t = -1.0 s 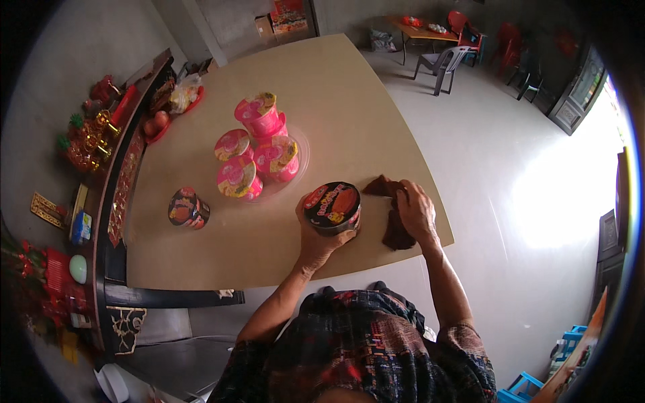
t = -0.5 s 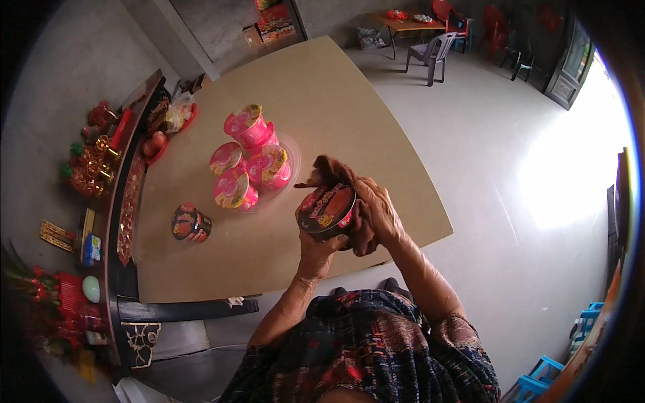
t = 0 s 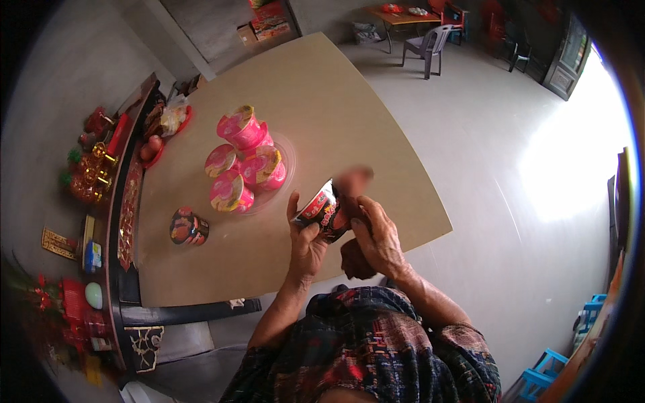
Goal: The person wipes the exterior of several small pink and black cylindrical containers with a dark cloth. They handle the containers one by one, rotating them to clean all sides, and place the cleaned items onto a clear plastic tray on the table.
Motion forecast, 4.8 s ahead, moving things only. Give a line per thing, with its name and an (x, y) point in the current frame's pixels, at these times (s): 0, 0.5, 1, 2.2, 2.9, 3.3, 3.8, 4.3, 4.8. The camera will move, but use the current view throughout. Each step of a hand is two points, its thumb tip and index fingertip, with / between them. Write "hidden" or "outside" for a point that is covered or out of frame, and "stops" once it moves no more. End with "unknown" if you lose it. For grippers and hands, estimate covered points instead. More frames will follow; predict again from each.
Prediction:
black instant noodle cup: (324, 213) (330, 223) (318, 196) (341, 188) (345, 214) (345, 216) (345, 212) (339, 239) (368, 247)
dark brown cloth: (354, 217) (367, 225) (344, 188) (372, 188) (360, 180) (370, 214) (369, 200) (363, 218) (351, 223)
left hand: (317, 227)/(298, 193) (342, 246)/(314, 197) (331, 209)/(302, 187) (337, 191)/(326, 170) (327, 199)/(359, 195) (325, 210)/(343, 193) (321, 205)/(349, 194) (337, 240)/(337, 199) (371, 265)/(322, 190)
right hand: (354, 224)/(359, 199) (351, 204)/(344, 184) (333, 229)/(337, 194) (355, 218)/(371, 188) (367, 208)/(368, 183) (359, 190)/(345, 179) (375, 228)/(378, 201) (376, 225)/(362, 209) (366, 225)/(354, 217)

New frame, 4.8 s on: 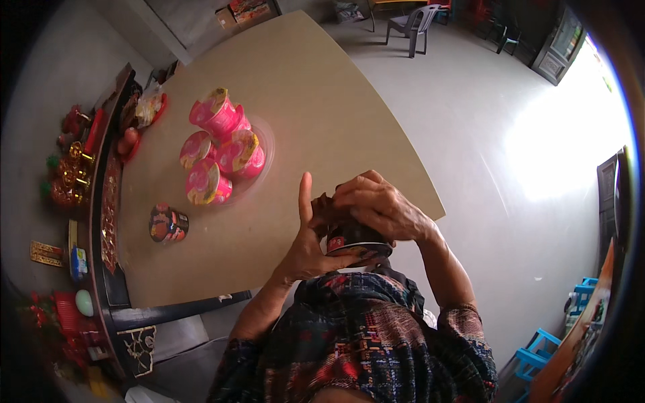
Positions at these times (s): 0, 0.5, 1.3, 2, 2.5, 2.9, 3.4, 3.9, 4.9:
black instant noodle cup: (357, 238) (356, 225) (326, 179) (314, 201) (295, 174) (313, 196) (304, 190) (319, 183) (305, 183)
dark brown cloth: (338, 213) (345, 199) (356, 190) (361, 236) (333, 245) (348, 187) (317, 195) (356, 175) (315, 175)
left hand: (362, 257)/(304, 177) (361, 247)/(313, 170) (302, 185)/(333, 176) (317, 256)/(288, 154) (294, 179)/(257, 154) (307, 197)/(289, 174) (278, 183)/(277, 172) (301, 195)/(285, 154) (279, 178)/(285, 165)
right hand: (354, 214)/(341, 205) (355, 188)/(346, 190) (361, 167)/(350, 157) (343, 206)/(327, 181) (323, 215)/(315, 225) (351, 145)/(349, 143) (316, 227)/(298, 211) (347, 172)/(358, 138) (318, 207)/(312, 176)

